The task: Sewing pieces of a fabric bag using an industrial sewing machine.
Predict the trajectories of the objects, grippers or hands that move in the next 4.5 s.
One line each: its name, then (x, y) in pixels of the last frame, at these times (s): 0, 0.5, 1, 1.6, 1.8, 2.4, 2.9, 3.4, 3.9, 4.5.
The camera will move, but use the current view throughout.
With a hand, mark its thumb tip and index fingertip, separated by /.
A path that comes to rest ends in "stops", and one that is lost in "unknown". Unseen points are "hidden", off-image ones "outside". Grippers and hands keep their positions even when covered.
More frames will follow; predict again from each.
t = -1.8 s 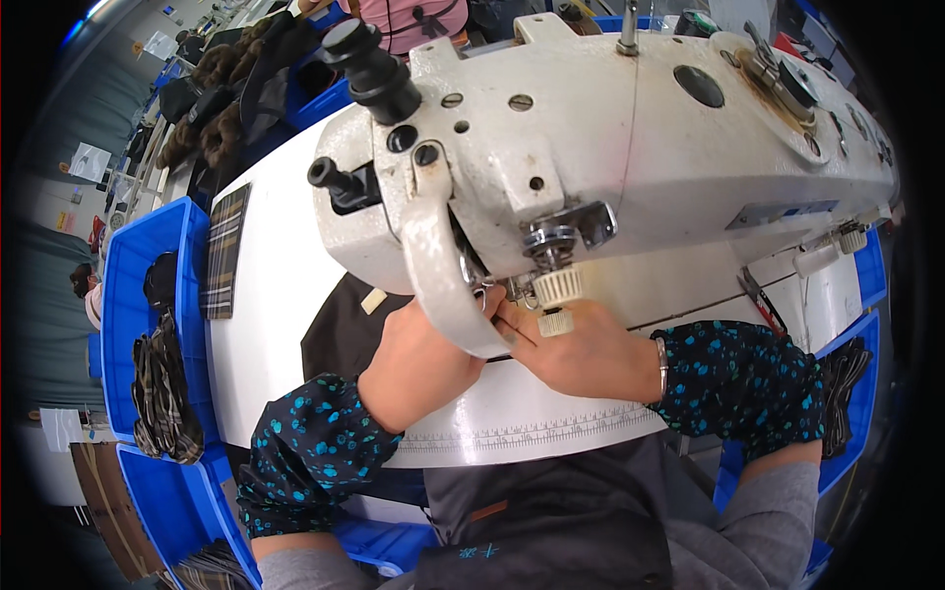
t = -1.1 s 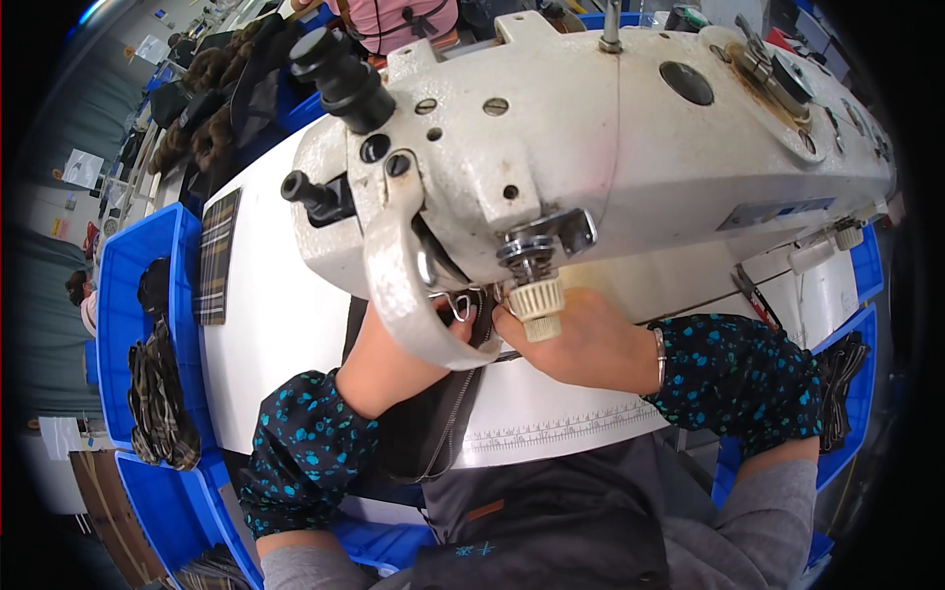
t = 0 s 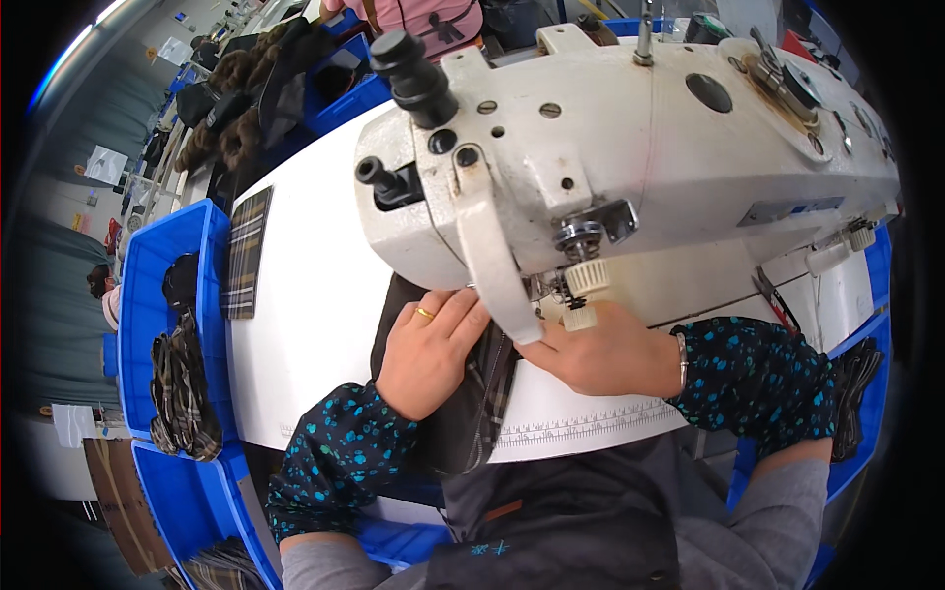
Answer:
dark zippered fabric pouch with beige label: (465, 398) (474, 413) (483, 422) (453, 383) (454, 381) (434, 370) (391, 336) (474, 369) (452, 344) (461, 323)
left hand: (459, 332)/(495, 291) (485, 341)/(517, 299) (498, 341)/(513, 303) (499, 405)/(527, 375) (501, 410)/(529, 381) (507, 380)/(535, 349) (509, 338)/(516, 319) (505, 356)/(505, 319) (443, 302)/(438, 277) (511, 365)/(527, 341)
right hand: (550, 351)/(522, 329) (549, 360)/(552, 352) (553, 358)/(564, 354) (558, 428)/(552, 405) (558, 437)/(554, 413) (551, 430)/(555, 391) (543, 406)/(553, 365) (548, 345)/(527, 315) (551, 398)/(558, 394) (557, 371)/(553, 367)

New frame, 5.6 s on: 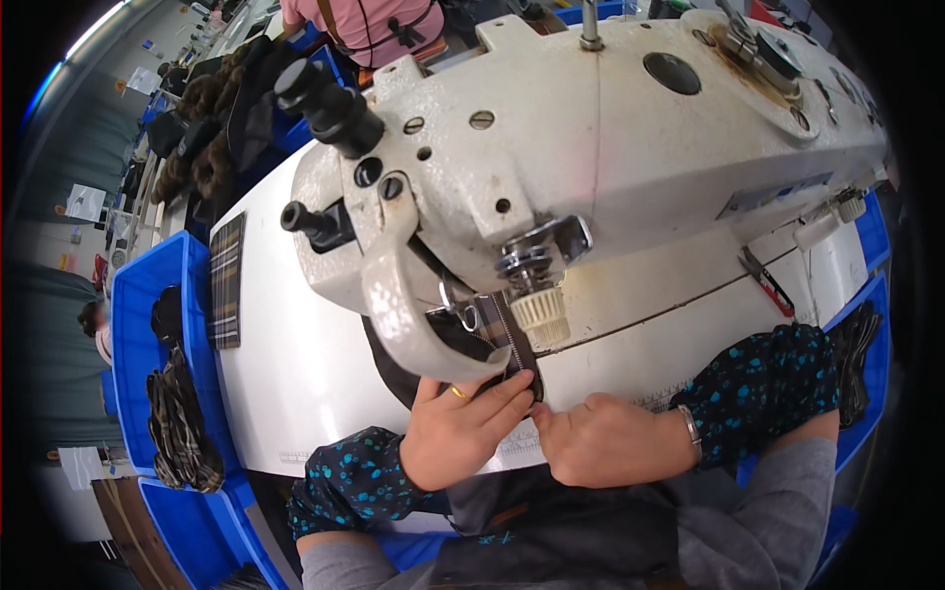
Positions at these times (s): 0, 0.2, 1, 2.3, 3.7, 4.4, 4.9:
dark zippered fabric pouch with beige label: (450, 347) (452, 345) (392, 305) (389, 315) (370, 336) (367, 349) (376, 358)
left hand: (506, 417)/(521, 395) (506, 420)/(522, 393) (483, 343)/(498, 317) (484, 337)/(500, 308) (491, 352)/(496, 314) (473, 344)/(477, 315) (488, 347)/(499, 316)
right hand: (563, 435)/(549, 412) (563, 435)/(548, 413) (548, 358)/(511, 323) (543, 342)/(527, 325) (543, 345)/(554, 339) (524, 369)/(527, 354) (536, 370)/(544, 362)

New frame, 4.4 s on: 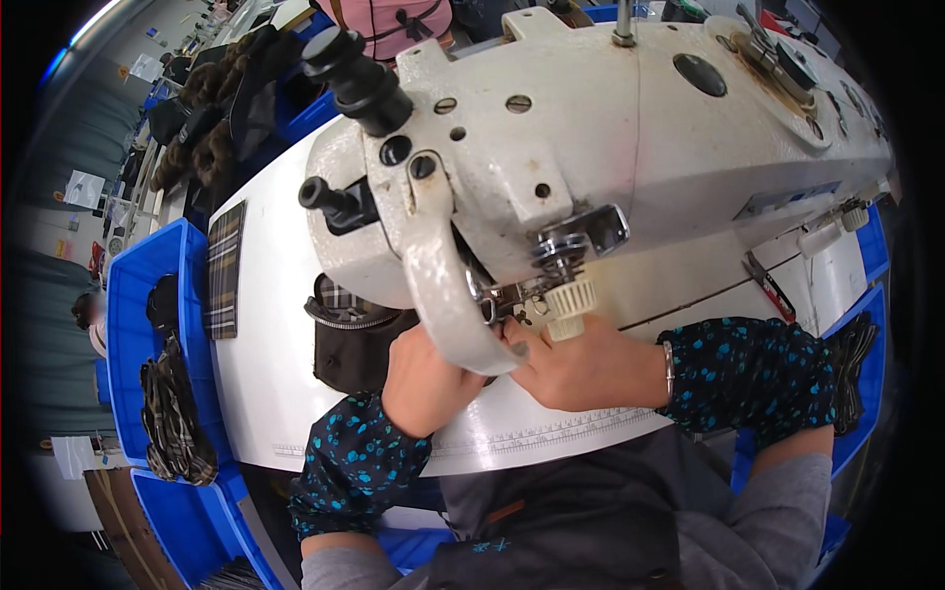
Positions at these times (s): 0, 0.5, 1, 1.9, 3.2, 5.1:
left hand: (474, 340)/(479, 310) (489, 343)/(501, 312) (492, 346)/(503, 311) (455, 327)/(465, 297) (491, 338)/(498, 314) (475, 338)/(474, 322)
right hand: (524, 367)/(528, 352) (537, 368)/(545, 360) (541, 365)/(548, 361) (546, 355)/(520, 332) (548, 371)/(534, 341) (546, 360)/(541, 348)

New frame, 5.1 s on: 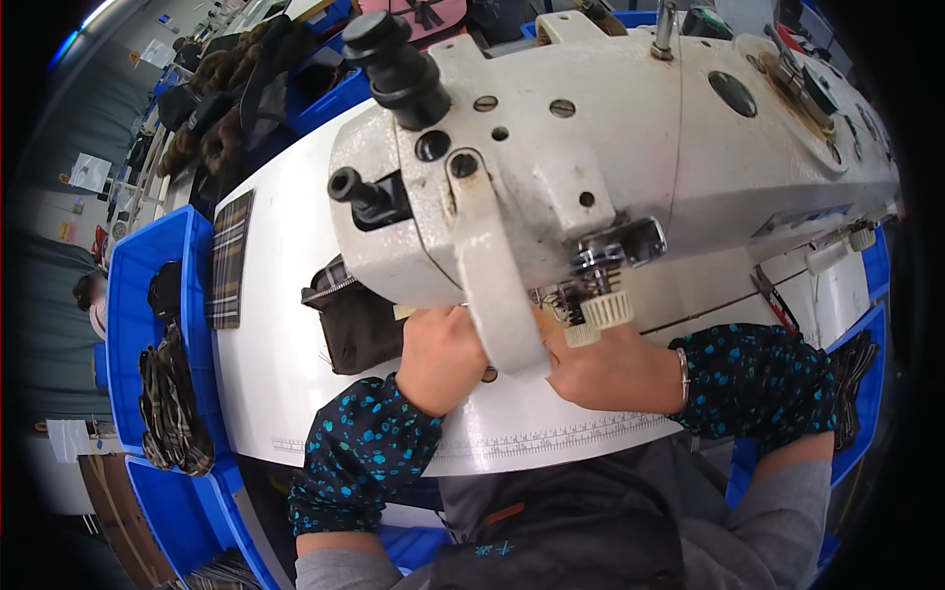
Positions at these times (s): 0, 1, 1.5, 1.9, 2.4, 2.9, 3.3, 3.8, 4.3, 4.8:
dark zippered fabric pouch with beige label: (376, 322) (367, 326) (459, 410) (463, 411) (479, 428) (469, 397) (480, 395) (465, 351) stops
left hand: (485, 339)/(485, 323) (468, 326)/(477, 304) (508, 333)/(496, 323) (501, 347)/(499, 333) (517, 347)/(516, 313) (511, 375)/(510, 360) (509, 332)/(509, 316) (521, 448)/(510, 379) (492, 436)/(502, 424) (501, 447)/(517, 414)
right hand: (555, 363)/(552, 352) (542, 363)/(547, 352) (531, 393)/(524, 368) (541, 396)/(535, 377) (555, 390)/(553, 366) (557, 397)/(558, 382) (556, 371)/(560, 358) (546, 443)/(543, 431) (546, 443)/(551, 430) (548, 447)/(557, 426)

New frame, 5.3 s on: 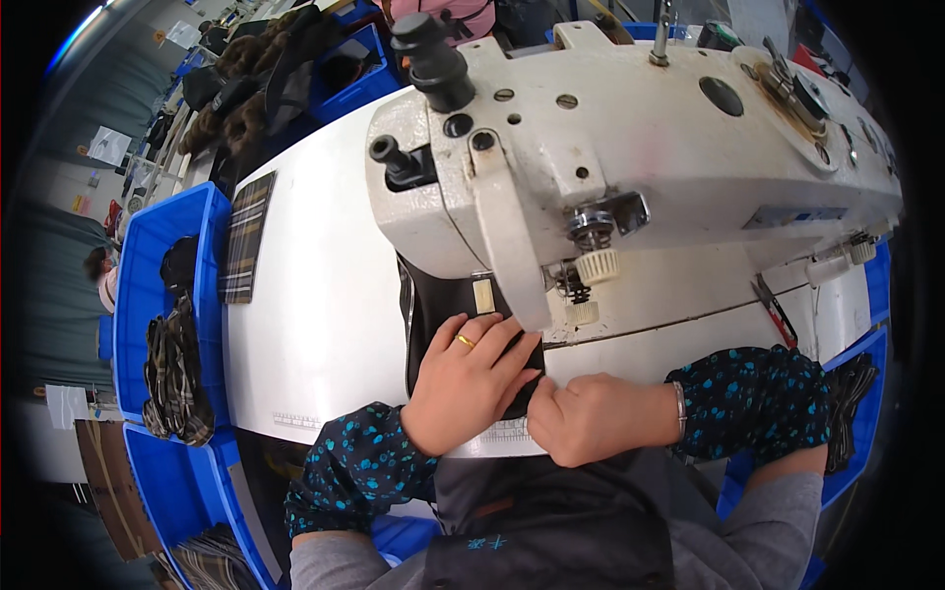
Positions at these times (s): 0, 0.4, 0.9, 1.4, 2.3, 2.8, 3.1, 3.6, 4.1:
dark zippered fabric pouch with beige label: (461, 317) (441, 292) (446, 292) (444, 294) (404, 251) (516, 400) (780, 426) (809, 403) hidden
left hand: (527, 375)/(534, 333) (511, 326)/(522, 297) (497, 348)/(513, 324) (504, 350)/(517, 329) (471, 291)/(489, 272) (563, 492)/(582, 486) (498, 419)/(506, 411) (504, 408)/(507, 402) (337, 332)/(331, 315)
right hand: (550, 420)/(557, 401) (543, 366)/(556, 362) (549, 342)/(537, 329) (560, 349)/(554, 343) (540, 327)/(564, 321) (550, 416)/(542, 389) (788, 460)/(796, 440) (776, 417)/(800, 397) (735, 382)/(740, 374)

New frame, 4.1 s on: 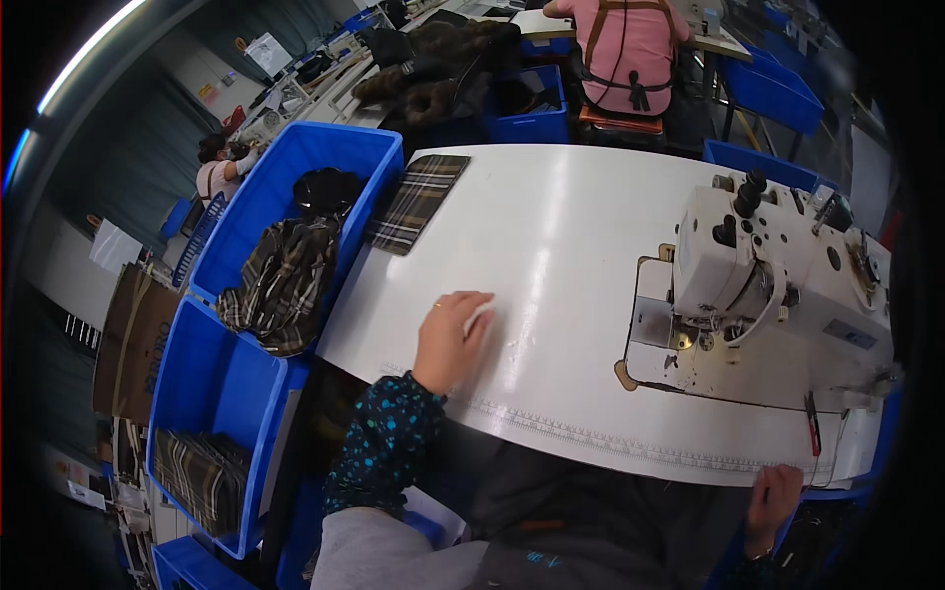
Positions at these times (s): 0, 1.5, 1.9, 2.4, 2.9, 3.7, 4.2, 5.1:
plaid fabric panel: hidden (571, 377) (574, 364) (575, 366) (575, 366) (575, 366) (575, 366) (645, 353)
dark zippered fabric piece with beige label: hidden hidden (228, 256) (333, 420) (538, 389) (527, 474) (546, 504) (567, 367)
left hand: (490, 317)/(490, 300) (315, 243)/(304, 237) (198, 260)/(202, 263) (165, 396)/(164, 346) (554, 501)/(556, 484) (550, 574)/(550, 556) (474, 555)/(486, 538) (624, 349)/(632, 314)
right hand: (763, 478)/(770, 472) (610, 450)/(628, 413) (622, 430)/(632, 388) (580, 481)/(582, 460) (564, 508)/(579, 466) (568, 567)/(571, 546) (611, 588)/(616, 577) (654, 407)/(652, 392)

